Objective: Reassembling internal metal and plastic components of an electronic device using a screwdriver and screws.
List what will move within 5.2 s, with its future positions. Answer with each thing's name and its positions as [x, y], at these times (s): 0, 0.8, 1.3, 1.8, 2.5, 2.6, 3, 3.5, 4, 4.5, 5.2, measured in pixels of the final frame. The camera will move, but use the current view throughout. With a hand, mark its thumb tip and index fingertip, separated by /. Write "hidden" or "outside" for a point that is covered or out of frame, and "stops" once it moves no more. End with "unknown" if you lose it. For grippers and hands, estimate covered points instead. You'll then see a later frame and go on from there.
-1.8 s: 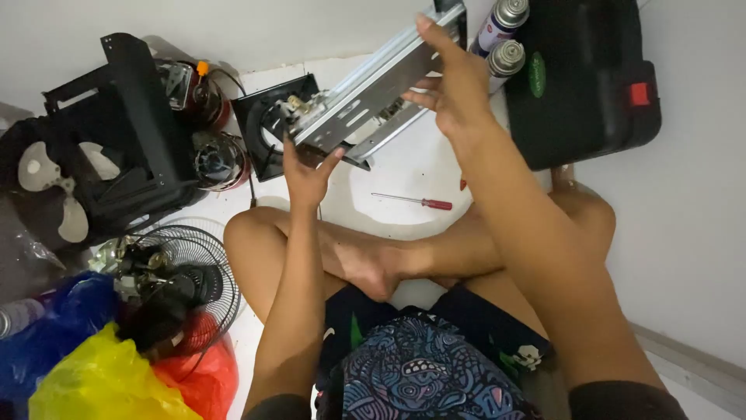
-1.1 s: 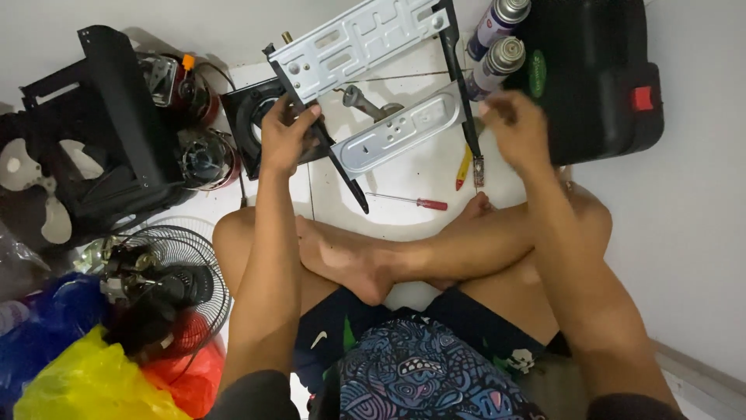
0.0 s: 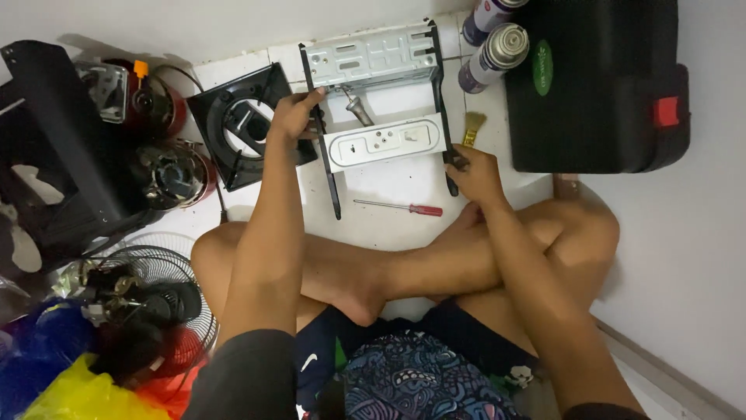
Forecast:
red-handled screwdriver: [407, 207] [406, 209] [406, 208] [393, 154] [372, 141] [372, 141] [372, 141] [373, 144] hidden hidden [372, 139]
left hand: [323, 87]/[306, 97] [327, 172]/[314, 157] [324, 180]/[310, 160] [341, 174]/[330, 145] [360, 168]/[344, 143] stops
right hand: [446, 166]/[451, 147] [416, 201]/[418, 194] [413, 206]/[420, 196] [395, 122]/[415, 122] [381, 119]/[391, 116] [380, 119]/[389, 116] [379, 120]/[390, 116] [381, 122]/[390, 118] [386, 120]/[397, 122] [386, 116]/[397, 119] [379, 126]/[399, 123]

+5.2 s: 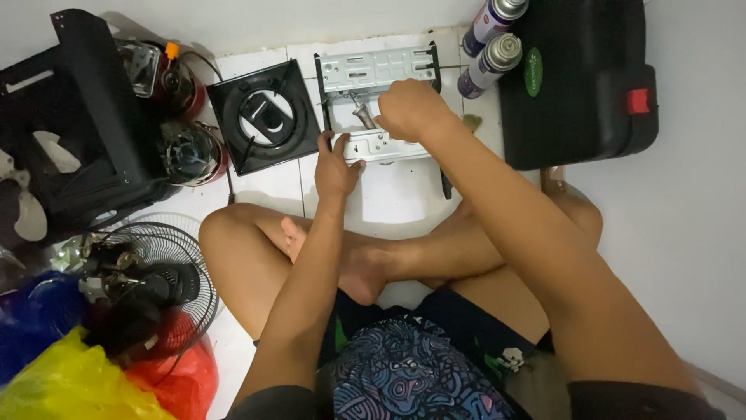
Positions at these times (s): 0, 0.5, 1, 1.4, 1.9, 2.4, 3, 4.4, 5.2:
red-handled screwdriver: [384, 121] hidden hidden hidden [377, 108] [379, 104] hidden [394, 115] [392, 117]
left hand: [360, 165]/[347, 137] [361, 163]/[348, 139] [361, 164]/[347, 140] [360, 163]/[344, 137] [362, 164]/[345, 138] [363, 165]/[347, 139] [374, 149]/[363, 131] [386, 143]/[380, 138] [384, 141]/[379, 137]
right hand: [384, 119]/[403, 118] [384, 120]/[395, 115] [390, 120]/[382, 105] [388, 116]/[382, 86] [392, 130]/[375, 104] [382, 102]/[401, 94] [389, 130]/[384, 101] [383, 114]/[403, 103] [406, 97]/[401, 100]

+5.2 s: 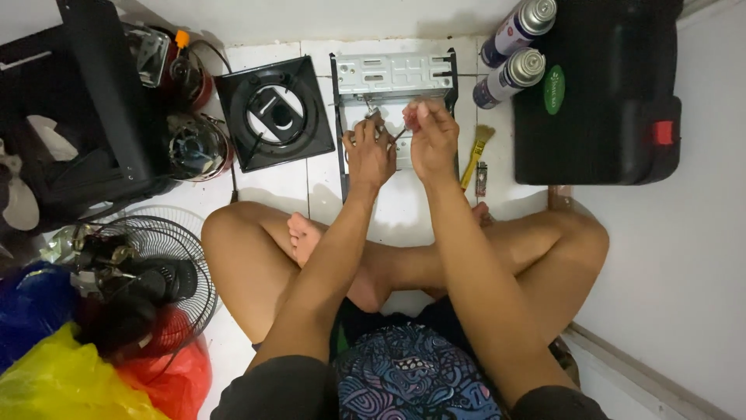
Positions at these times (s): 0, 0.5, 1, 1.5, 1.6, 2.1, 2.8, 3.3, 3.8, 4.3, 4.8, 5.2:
red-handled screwdriver: [409, 125] [414, 122] [411, 119] [406, 119] [407, 117] [413, 128] [422, 158] [451, 162] [461, 164] [464, 167] [463, 169] [482, 181]
left hand: [393, 145]/[389, 141] [381, 135]/[380, 137] [369, 134]/[372, 126] [376, 141]/[378, 137] [378, 143]/[380, 140] [384, 148]/[383, 142] [384, 151]/[383, 143] [397, 163]/[395, 147] [402, 169]/[401, 144] [403, 167]/[405, 151] [395, 166]/[401, 159] [383, 158]/[386, 158]
right hand: [426, 105]/[419, 108] [448, 94]/[427, 103] [435, 89]/[427, 96] [421, 98]/[418, 95] [433, 93]/[418, 86] [410, 108]/[411, 113] [428, 167]/[430, 159] [449, 170]/[464, 158] [469, 168]/[485, 158] [471, 170]/[488, 161] [470, 172]/[485, 162] [486, 179]/[500, 175]

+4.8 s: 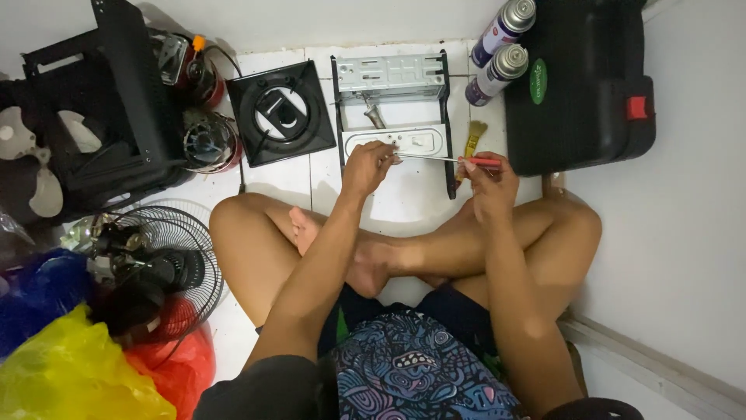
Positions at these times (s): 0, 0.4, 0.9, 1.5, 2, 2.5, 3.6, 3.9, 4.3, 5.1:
red-handled screwdriver: [457, 160] [476, 171] [457, 183] [463, 186] [442, 183] [442, 180] [467, 177] stops
left hand: [392, 159]/[398, 153] [381, 152]/[383, 152] [390, 189]/[394, 183] [395, 202]/[401, 179] [370, 195]/[367, 198] [379, 200]/[375, 197] [368, 175]/[374, 170] [383, 187]/[393, 162] [367, 155]/[369, 152] [277, 142]/[277, 136]
right hand: [463, 162]/[478, 153] [480, 169]/[493, 165] [455, 186]/[464, 180] [469, 181]/[475, 178] [449, 192]/[452, 182] [447, 189]/[450, 179] [496, 176]/[496, 173] [485, 178]/[482, 173] stops

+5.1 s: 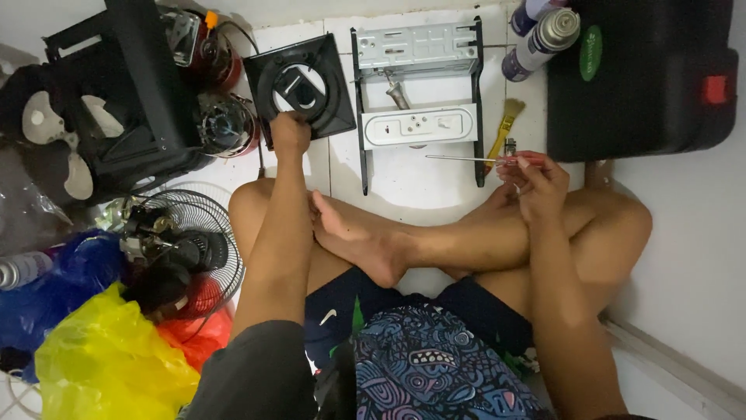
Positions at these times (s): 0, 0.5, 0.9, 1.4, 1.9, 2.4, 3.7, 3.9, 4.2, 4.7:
red-handled screwdriver: [492, 160] [498, 163] [519, 159] [541, 151] [529, 155] [526, 152] [522, 147] [521, 147] [517, 147] [494, 147]
left hand: [301, 123]/[302, 116] [282, 120]/[281, 117] [299, 151]/[301, 143] [362, 159]/[350, 149] [358, 166]/[349, 156] [355, 163]/[350, 157] stops
right hand: [524, 159]/[521, 154] [540, 151]/[534, 152] [581, 149]/[553, 153] [594, 158]/[572, 151] [582, 153]/[560, 149] [562, 150]/[542, 148] [556, 144]/[538, 143] [550, 142]/[535, 142] [528, 141]/[519, 146] [496, 134]/[518, 150]

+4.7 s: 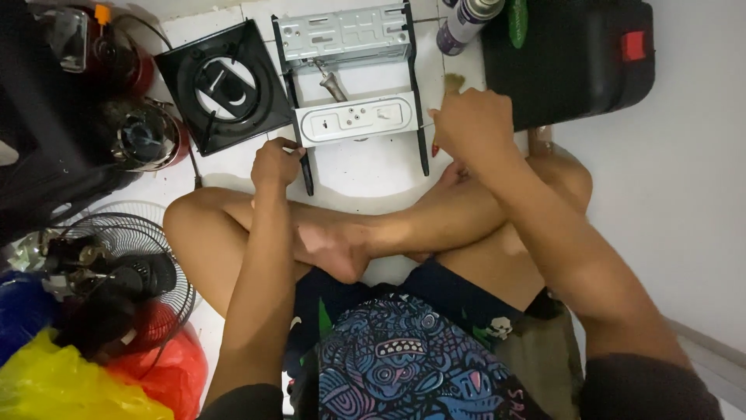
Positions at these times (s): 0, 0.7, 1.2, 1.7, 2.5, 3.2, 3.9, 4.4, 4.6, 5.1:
red-handled screwdriver: [435, 123] [437, 122] [452, 113] [452, 117] [447, 117] [445, 117] [441, 115] [444, 122] [439, 125] [435, 125]
right hand: [435, 108]/[459, 122] [462, 132]/[444, 119] [438, 92]/[463, 86] [440, 108]/[450, 97] [467, 102]/[474, 93] [455, 109]/[458, 103] [461, 89]/[464, 88] [457, 100]/[483, 117] [447, 111]/[464, 119] [455, 137]/[433, 114]

